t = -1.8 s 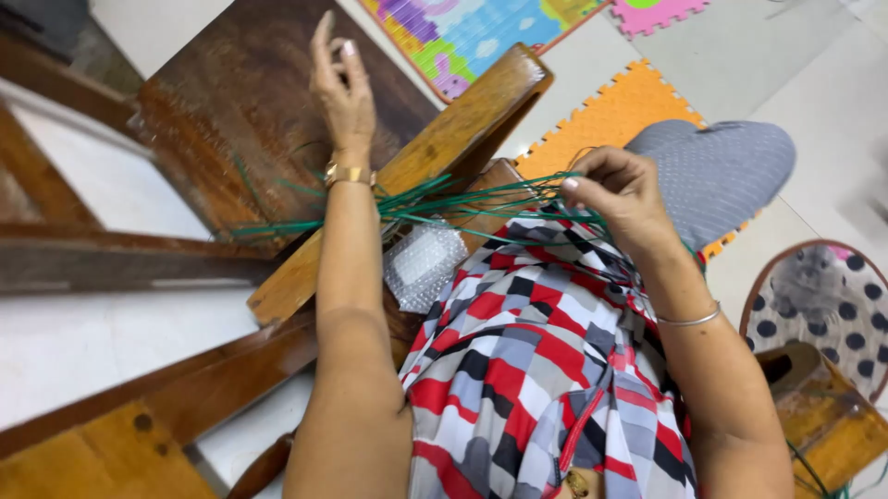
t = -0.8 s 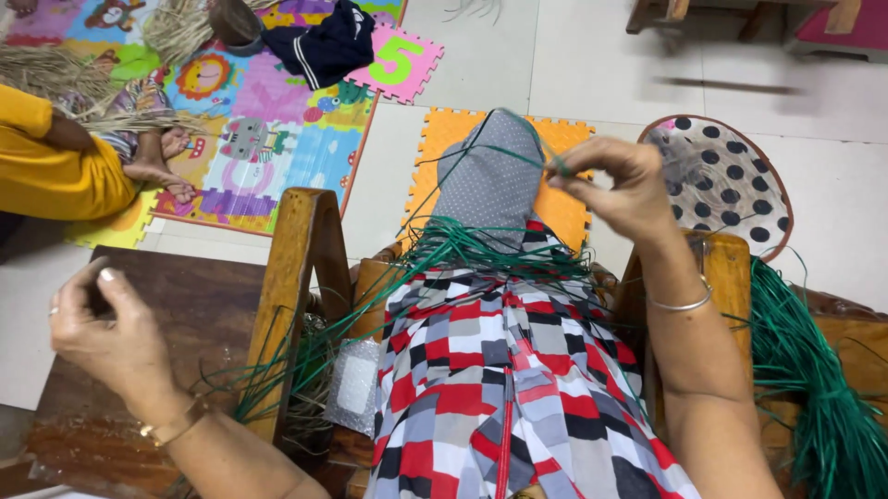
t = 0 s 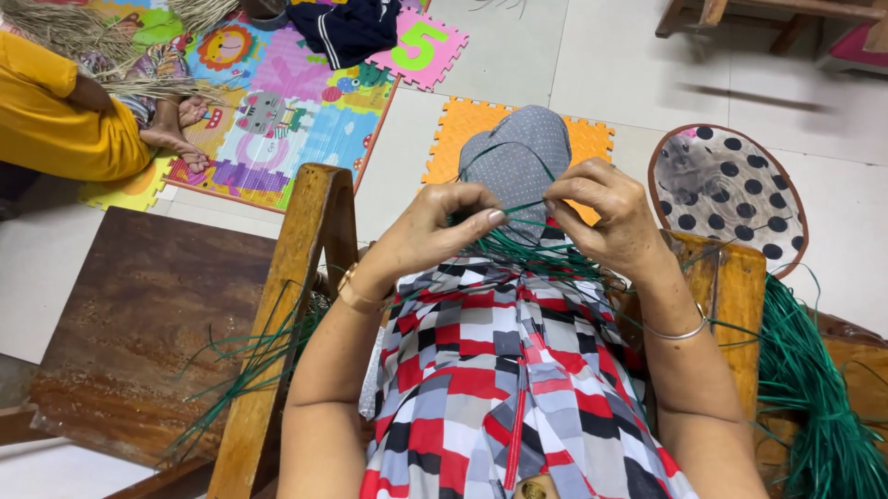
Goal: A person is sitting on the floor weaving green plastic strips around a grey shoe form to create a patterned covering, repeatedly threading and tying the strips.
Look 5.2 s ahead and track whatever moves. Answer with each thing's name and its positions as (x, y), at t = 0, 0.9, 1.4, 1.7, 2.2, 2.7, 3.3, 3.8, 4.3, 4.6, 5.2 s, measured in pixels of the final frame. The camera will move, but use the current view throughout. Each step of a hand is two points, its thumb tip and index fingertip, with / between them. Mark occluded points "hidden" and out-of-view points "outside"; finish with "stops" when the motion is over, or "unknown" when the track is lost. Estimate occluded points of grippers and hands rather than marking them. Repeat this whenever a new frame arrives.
partly woven bunch of green plastic strips: (516, 252) (516, 252) (516, 252) (516, 252) (449, 229) (455, 225) (456, 225) (459, 227) (459, 228) (470, 235) (461, 237)
single green plastic strip: (520, 207) (503, 177) (504, 206) (518, 156) (480, 163) hidden hidden hidden hidden hidden hidden
left hand: (495, 216)/(500, 223) (482, 201)/(479, 198) (467, 206)/(463, 218) (383, 196)/(379, 200) (407, 205)/(401, 208) (463, 227)/(462, 228) (457, 228)/(462, 227) (461, 229)/(465, 227) (461, 230)/(463, 229) (461, 230)/(462, 234) (462, 232)/(467, 228)
right hand: (554, 196)/(542, 195) (535, 205)/(526, 210) (544, 197)/(534, 213) (660, 90)/(659, 114) (483, 208)/(487, 211) (475, 209)/(481, 213) (480, 212)/(481, 213) (480, 219)/(480, 216) (482, 239)/(472, 216) (481, 175)/(477, 177) (468, 225)/(476, 218)

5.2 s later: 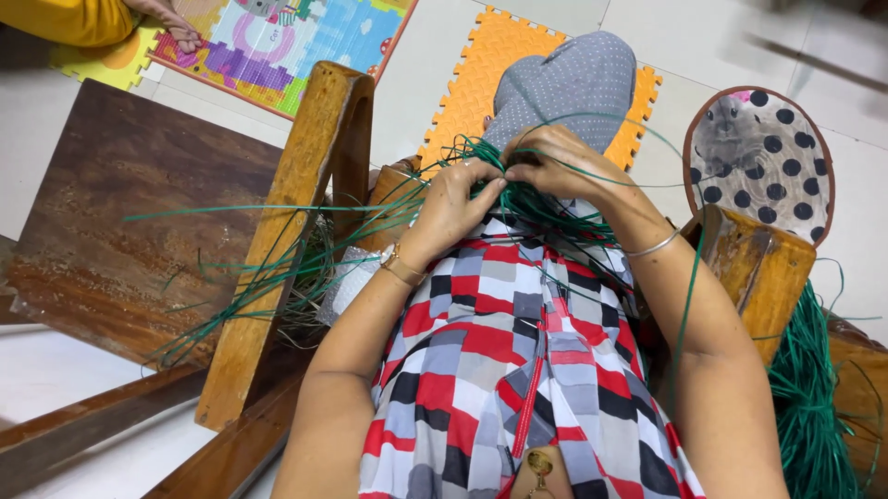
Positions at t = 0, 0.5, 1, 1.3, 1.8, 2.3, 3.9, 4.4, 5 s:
left hand: (500, 184)/(505, 181) (495, 181)/(500, 182) (507, 192)/(502, 187) (506, 188)/(502, 187) (496, 180)/(501, 183) (497, 184)/(500, 183) (505, 162)/(495, 170) (511, 166)/(499, 175) (515, 174)/(500, 183)
right hand: (506, 177)/(515, 171) (514, 182)/(508, 179) (513, 177)/(508, 176) (511, 177)/(512, 169) (521, 187)/(510, 184) (523, 184)/(516, 182) unknown

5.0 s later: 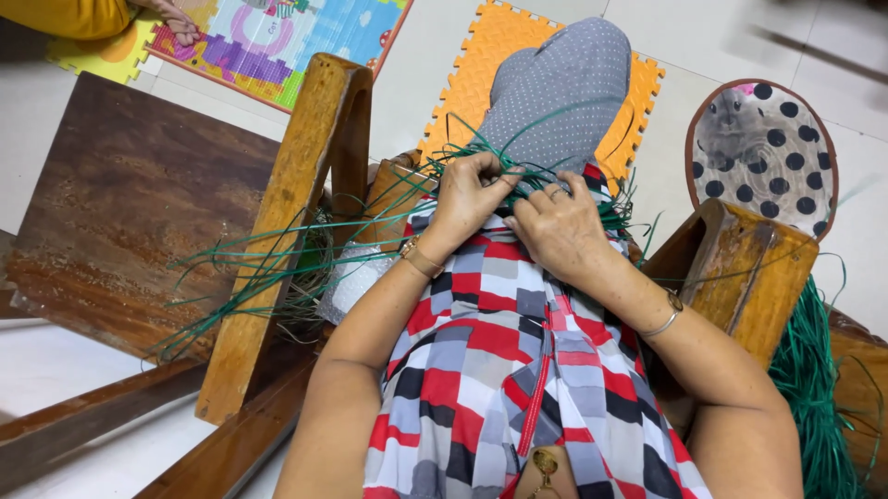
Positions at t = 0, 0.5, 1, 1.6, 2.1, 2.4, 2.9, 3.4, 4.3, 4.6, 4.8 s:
partly woven bunch of green plastic strips: (524, 184) (515, 187) (507, 182) (510, 173) (515, 179) (517, 185) (512, 195) stops
single green plastic strip: hidden hidden hidden hidden hidden hidden hidden (311, 240) (609, 99) (585, 120) (570, 132)
left hand: (517, 174)/(503, 182) (484, 118)/(480, 114) unknown
right hand: (505, 214)/(526, 208) (523, 230)/(545, 233) (519, 231)/(554, 230) (535, 207)/(560, 202) (532, 192)/(550, 180) (531, 192)/(551, 178) (407, 230)/(406, 226) (328, 234)/(331, 245) (655, 122)/(683, 48) (739, 68)/(741, 75) (699, 89)/(706, 127)

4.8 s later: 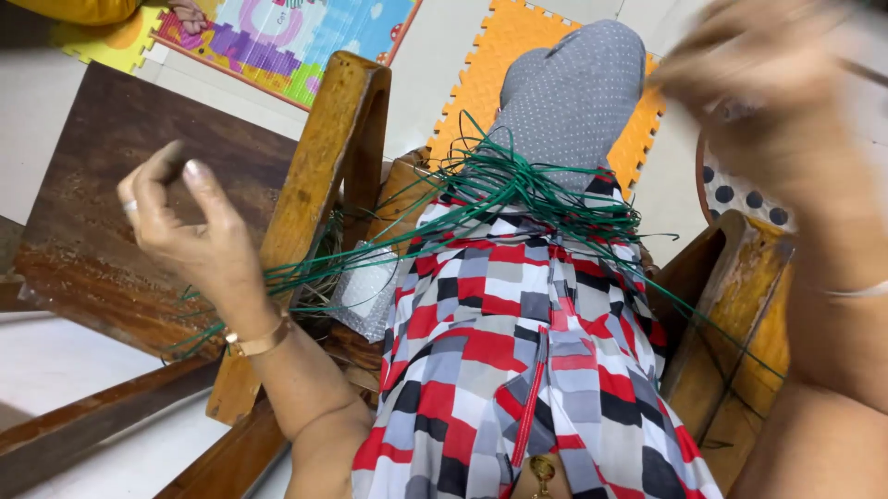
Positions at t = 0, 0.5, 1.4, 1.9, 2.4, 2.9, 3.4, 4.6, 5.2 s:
partly woven bunch of green plastic strips: (524, 191) (524, 191) (520, 187) (517, 182) (516, 176) (521, 174) (517, 173) (519, 178) (523, 182)
single green plastic strip: (576, 122) (542, 151) hidden hidden hidden hidden hidden hidden hidden
left hand: (202, 164)/(193, 147) (522, 152)/(550, 139) (507, 175)/(498, 180) (507, 177)/(507, 178) (513, 170)/(516, 172) (512, 168)/(513, 171) (516, 173)/(514, 175) (512, 173)/(516, 173) (522, 182)/(520, 177)
right hand: (708, 77)/(715, 115) (555, 179)/(546, 177) (527, 167)/(528, 164) (525, 168)/(529, 167) (528, 182)/(533, 176) (550, 187)/(547, 187) (525, 174)/(515, 154) (529, 178)/(524, 174) (527, 159)/(522, 164)

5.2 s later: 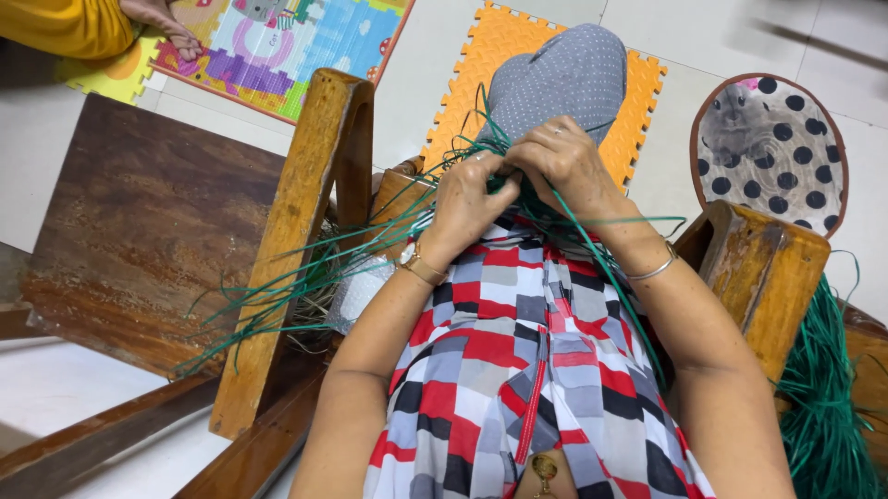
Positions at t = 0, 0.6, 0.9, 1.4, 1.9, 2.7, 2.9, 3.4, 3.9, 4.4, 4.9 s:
left hand: (513, 180)/(511, 175) (505, 167)/(504, 175) (504, 172)/(505, 176) (519, 177)/(507, 184) (436, 37)/(439, 49) (520, 195)/(497, 184) (520, 187)/(508, 178) (519, 189)/(515, 177) (518, 189)/(520, 178) (513, 188)/(514, 169) (521, 183)/(514, 183)
right hand: (516, 156)/(511, 162) (514, 209)/(528, 218) (512, 211)/(526, 146) (518, 222)/(528, 206) (524, 221)/(543, 222) (529, 218)/(531, 219) (525, 220)/(534, 217) (550, 163)/(552, 166) (500, 96)/(497, 98) (525, 183)/(523, 172) (528, 165)/(527, 160)

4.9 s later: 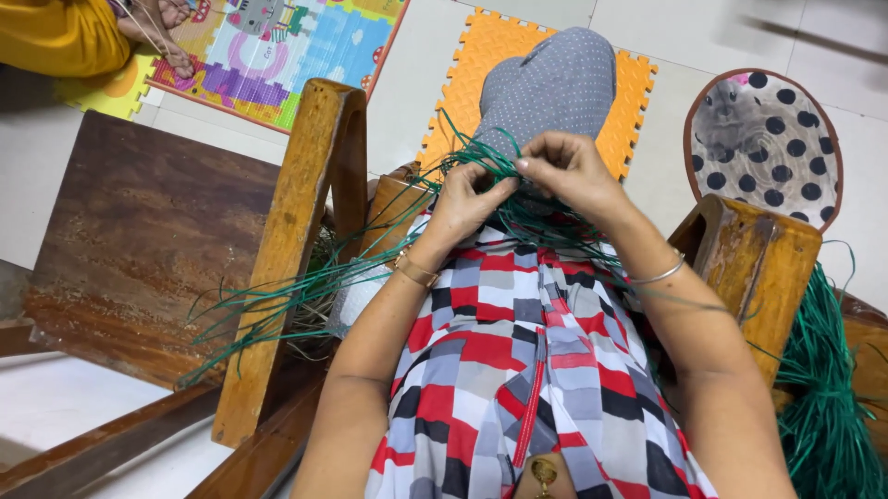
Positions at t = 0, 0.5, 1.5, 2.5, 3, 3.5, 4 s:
partly woven bunch of green plastic strips: (516, 194) (531, 193) (515, 183) (508, 178) (505, 179) (499, 179) (495, 183)
left hand: (515, 185)/(508, 185) (528, 195)/(509, 189) (494, 184)/(484, 195) (492, 188)/(489, 181) (498, 192)/(499, 191) (487, 192)/(488, 190) (482, 191)/(482, 192)
right hand: (521, 167)/(519, 162) (411, 231)/(395, 224) (502, 221)/(538, 181) (515, 197)/(526, 197) (518, 195)/(533, 204) (517, 198)/(507, 184) (511, 212)/(500, 205)

